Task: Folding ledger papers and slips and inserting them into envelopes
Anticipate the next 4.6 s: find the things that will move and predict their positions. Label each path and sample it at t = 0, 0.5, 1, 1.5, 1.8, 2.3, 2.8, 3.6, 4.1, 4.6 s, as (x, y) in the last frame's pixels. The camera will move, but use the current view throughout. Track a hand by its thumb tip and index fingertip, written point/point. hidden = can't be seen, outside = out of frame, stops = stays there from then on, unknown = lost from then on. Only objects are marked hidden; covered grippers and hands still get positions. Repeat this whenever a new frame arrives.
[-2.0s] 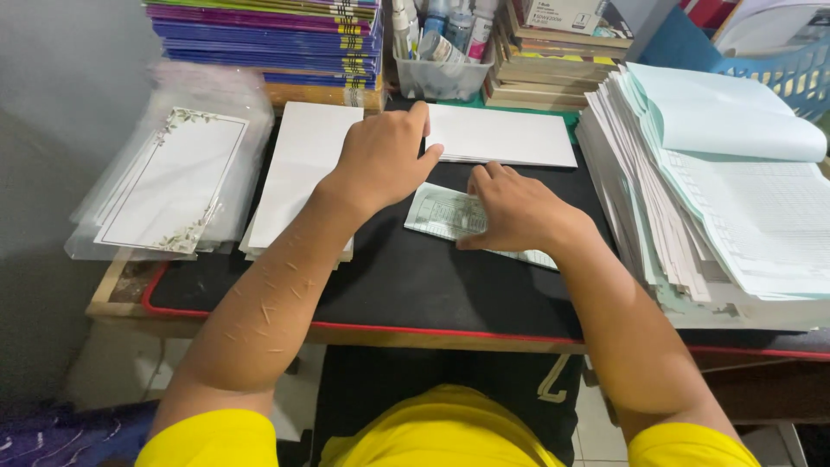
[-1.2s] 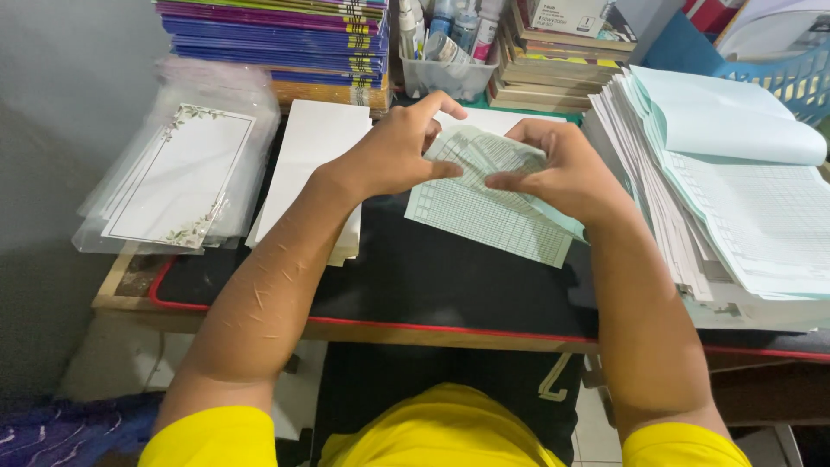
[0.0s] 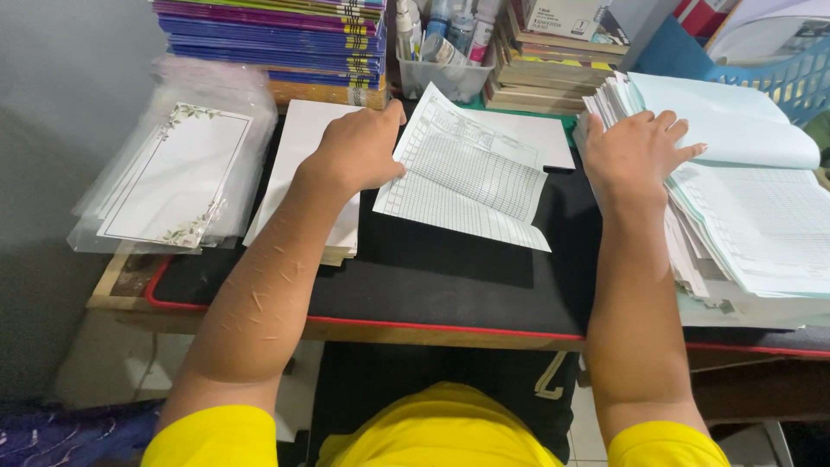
pale green ledger sheet: (733, 149) (733, 148) (727, 40) (458, 60) (450, 84) (501, 106) (449, 86) (793, 151) (746, 177) (736, 167)
left hand: (392, 168)/(397, 130) (393, 171)/(392, 134) (411, 152)/(390, 115) (392, 31)/(430, 56) (404, 82)/(418, 71) (433, 93)/(414, 94) (279, 17)/(260, 25) (330, 30)/(327, 26) (340, 43)/(334, 38) (340, 52)/(336, 49)
right hand: (593, 113)/(651, 120) (594, 116)/(662, 129) (622, 74)/(719, 59) (532, 119)/(518, 119) (478, 162)/(492, 160) (478, 141)/(491, 109) (565, 104)/(555, 93) outside outside (799, 275)/(786, 227)

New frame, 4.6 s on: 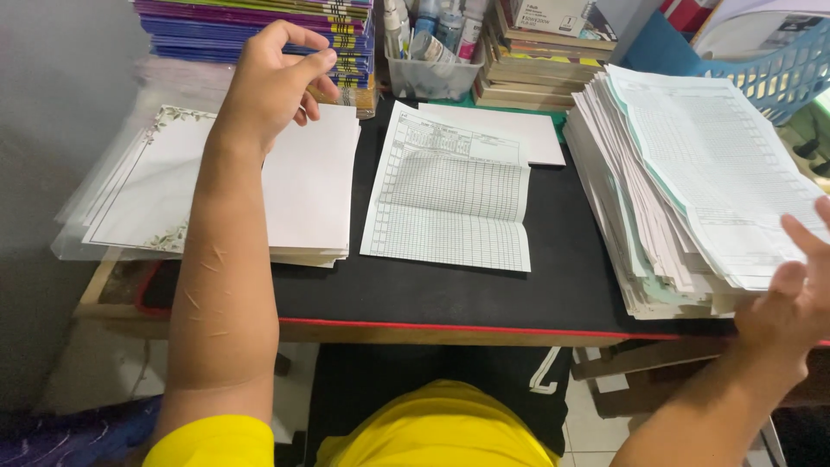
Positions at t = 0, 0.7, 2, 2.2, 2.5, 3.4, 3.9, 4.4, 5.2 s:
creased pale green ledger sheet: (450, 189) (459, 187) (481, 171) (494, 195) (452, 120) (433, 118) (424, 103) (405, 66) (462, 108)
left hand: (329, 55)/(325, 52) (407, 125)/(394, 109) (457, 112)/(432, 53) (454, 120)/(447, 110) (367, 53)/(360, 48) (337, 81)/(320, 25) (309, 68)/(282, 20) (281, 46)/(258, 13) (327, 77)/(309, 32)
right hand: (789, 271)/(775, 222) (801, 327)/(821, 297) (544, 118)/(565, 113) (576, 123)/(569, 101) (693, 125)/(557, 108) (527, 131)/(529, 113) (550, 119)/(555, 105) (548, 125)/(551, 102) (571, 189)/(572, 174)

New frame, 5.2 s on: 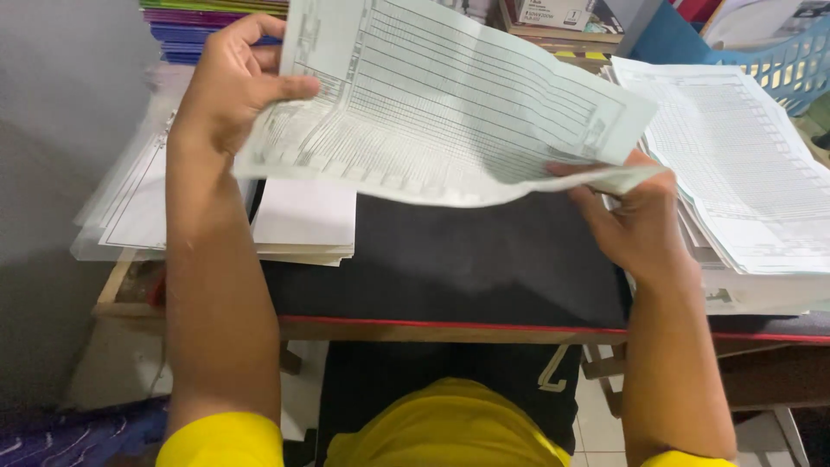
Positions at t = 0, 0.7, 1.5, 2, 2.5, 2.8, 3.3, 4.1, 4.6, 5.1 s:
creased pale green ledger sheet: (454, 110) (787, 155) (718, 148) (724, 150) stops
white envelope: hidden (484, 128) (484, 128) (484, 128) (484, 128) (484, 128) (477, 122) (474, 92) (457, 146) (463, 138)
left hand: (320, 83)/(302, 40) (373, 83)/(360, 74) (372, 93)/(357, 81) (376, 96)/(362, 84) (380, 99)/(365, 85) (390, 113)/(375, 101) (403, 127)/(392, 112) (429, 124)/(431, 89) (430, 135)/(453, 111) (433, 147)/(459, 114)
right hand: (564, 188)/(565, 173) outside (766, 247)/(775, 207) (745, 241)/(759, 231) (710, 203)/(731, 176) (479, 162)/(486, 124) (502, 147)/(510, 150) (482, 126)/(512, 102) (458, 157)/(443, 132) (464, 155)/(470, 143)

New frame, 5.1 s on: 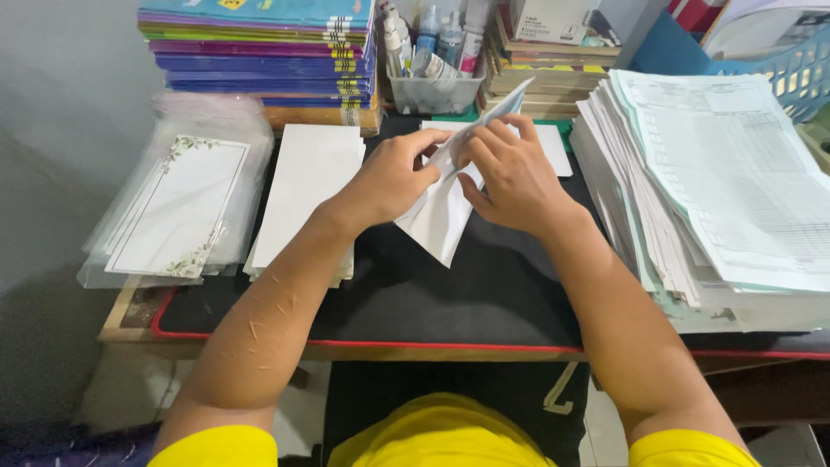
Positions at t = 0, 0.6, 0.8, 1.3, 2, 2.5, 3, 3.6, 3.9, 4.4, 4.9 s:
white envelope: (451, 182) (470, 174) (470, 176) (480, 181) (525, 154) (483, 187) (442, 181) (458, 191) (532, 192) (440, 209) (350, 141)
folded pale green ledger sheet: hidden hidden hidden hidden hidden (507, 118) (473, 301) stops
left hand: (432, 171)/(456, 138) (437, 171)/(452, 146) (436, 173)/(453, 148) (444, 172)/(452, 151) (452, 163)/(447, 126) (434, 178)/(422, 160) (375, 144)/(423, 115) (407, 135)/(413, 90) (372, 102)/(354, 91) (394, 121)/(400, 97) (305, 129)/(325, 88)
right hand: (463, 177)/(468, 165) (465, 179)/(467, 172) (466, 178)/(467, 170) (469, 179)/(470, 168) (480, 168)/(484, 164) (536, 120)/(544, 134) (467, 183)/(499, 182) (494, 128)/(489, 141) (532, 123)/(538, 135) (426, 197)/(424, 200) (404, 231)/(413, 198)

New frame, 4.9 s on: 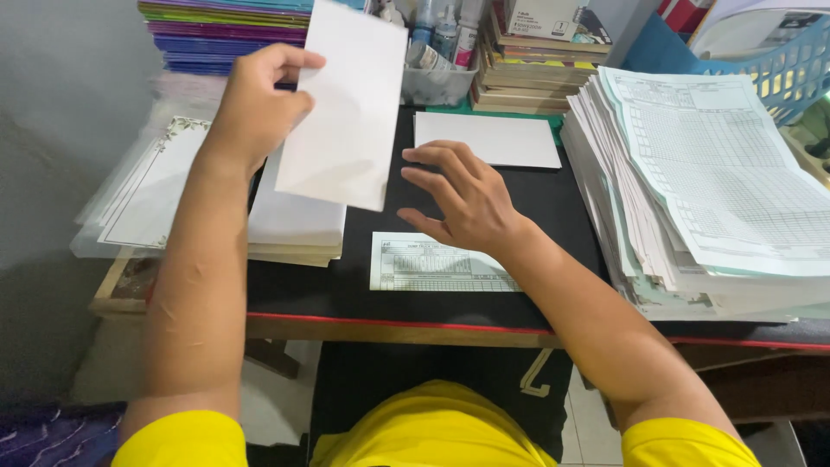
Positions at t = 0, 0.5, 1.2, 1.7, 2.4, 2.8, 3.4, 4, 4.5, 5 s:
white envelope: (344, 104) (318, 180) (312, 178) (303, 182) (302, 186) (304, 185) (302, 185) (305, 182) stops
left hand: (304, 107)/(325, 68) (287, 158)/(262, 127) (292, 137)/(253, 124) (294, 138)/(257, 121) (306, 120)/(280, 103) (304, 119)/(281, 107) (297, 110)/(273, 97) (300, 103)/(304, 98) (313, 113)/(311, 110) (304, 106)/(300, 99)
right hand: (396, 209)/(407, 175) (399, 196)/(406, 165) (346, 171)/(379, 150) (315, 200)/(362, 169) (343, 160)/(365, 137) (344, 157)/(366, 137) (309, 211)/(359, 136) (299, 282)/(289, 235) (304, 257)/(294, 238) (295, 253)/(293, 201)

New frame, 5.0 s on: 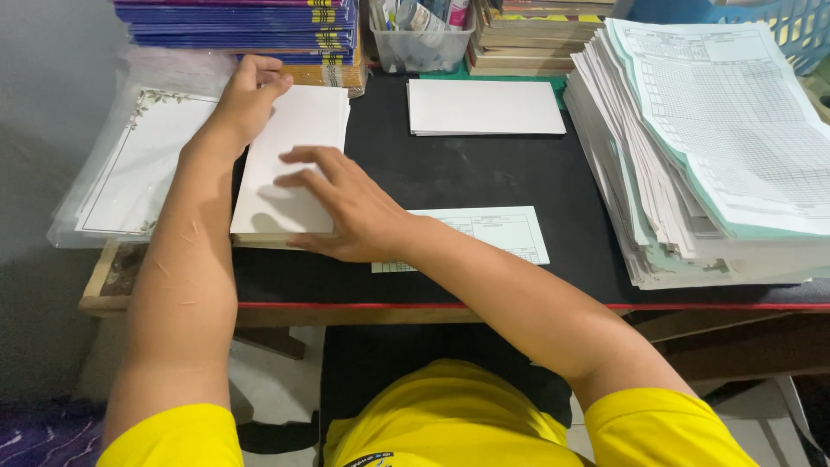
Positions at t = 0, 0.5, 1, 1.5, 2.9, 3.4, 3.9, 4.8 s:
creased pale green ledger sheet: (726, 122) (726, 122) (726, 122) (726, 122) (726, 122) (756, 126) (731, 113) (716, 122)
left hand: (286, 76)/(281, 69) (287, 100)/(249, 93) (287, 102)/(245, 98) (284, 81)/(253, 69) (440, 222)/(446, 208) (435, 228)/(441, 211) (435, 218)/(447, 209) (438, 217)/(451, 209)
right hand: (289, 236)/(282, 180) (333, 147)/(360, 131) (329, 149)/(349, 129) (380, 233)/(374, 161) (597, 126)/(660, 9) outside (820, 238)/(799, 209) (724, 201)/(723, 156)

